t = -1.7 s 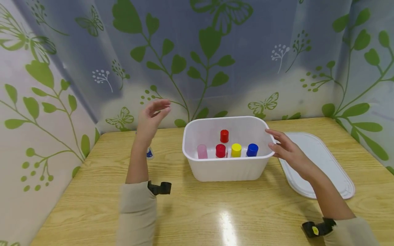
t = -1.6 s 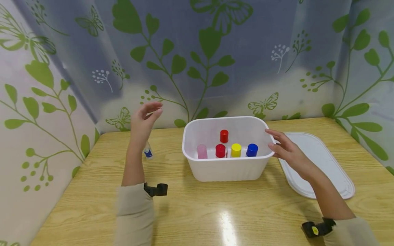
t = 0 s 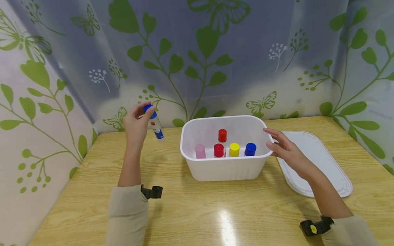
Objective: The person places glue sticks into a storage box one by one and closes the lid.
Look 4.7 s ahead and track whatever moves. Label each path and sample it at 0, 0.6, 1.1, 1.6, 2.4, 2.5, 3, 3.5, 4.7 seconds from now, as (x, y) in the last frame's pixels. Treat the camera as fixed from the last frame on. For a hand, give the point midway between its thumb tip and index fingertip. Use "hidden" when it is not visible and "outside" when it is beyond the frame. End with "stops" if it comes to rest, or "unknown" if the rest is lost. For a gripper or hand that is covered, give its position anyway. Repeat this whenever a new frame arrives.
glue stick with blue cap: (154, 122) (177, 99) (199, 108) (203, 127) (207, 142) (207, 142) (207, 144) stops
left hand: (155, 105) (177, 80) (201, 90) (207, 111) (210, 130) stops

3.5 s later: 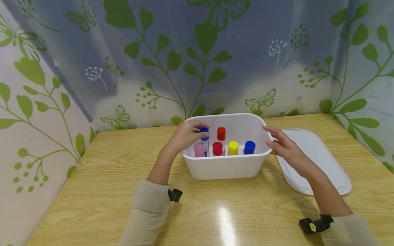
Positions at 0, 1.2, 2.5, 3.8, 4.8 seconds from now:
left hand: (208, 132) (207, 131) (190, 139) unknown
right hand: (261, 133) (261, 133) (281, 131) (326, 158) (332, 160)

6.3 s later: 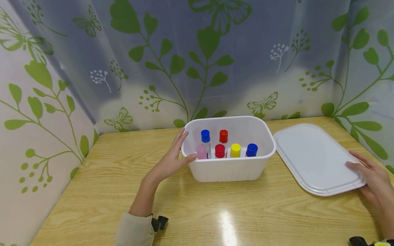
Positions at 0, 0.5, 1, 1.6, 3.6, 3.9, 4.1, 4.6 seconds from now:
white plastic box lid: (318, 159) (318, 157) (329, 144) (327, 124) (248, 119) (241, 115) (234, 112) (233, 112)
left hand: (193, 141) (193, 141) (192, 142) (192, 141) (195, 112) (189, 114) (185, 116) (184, 117)
right hand: (339, 155) (340, 154) (355, 146) (355, 122) unknown

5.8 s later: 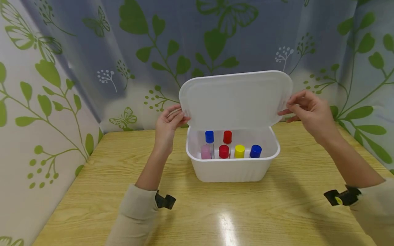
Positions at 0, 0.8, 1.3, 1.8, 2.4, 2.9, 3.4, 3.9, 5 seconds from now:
white plastic box lid: (236, 100) (236, 123) (232, 131) (233, 134) (233, 134) (234, 133) (232, 136) (232, 136) hidden
left hand: (184, 110) (189, 117) (192, 125) (194, 129) stops
right hand: (282, 105) (279, 115) (270, 125) (267, 129) (265, 127) (268, 126) (267, 129) (267, 130) unknown

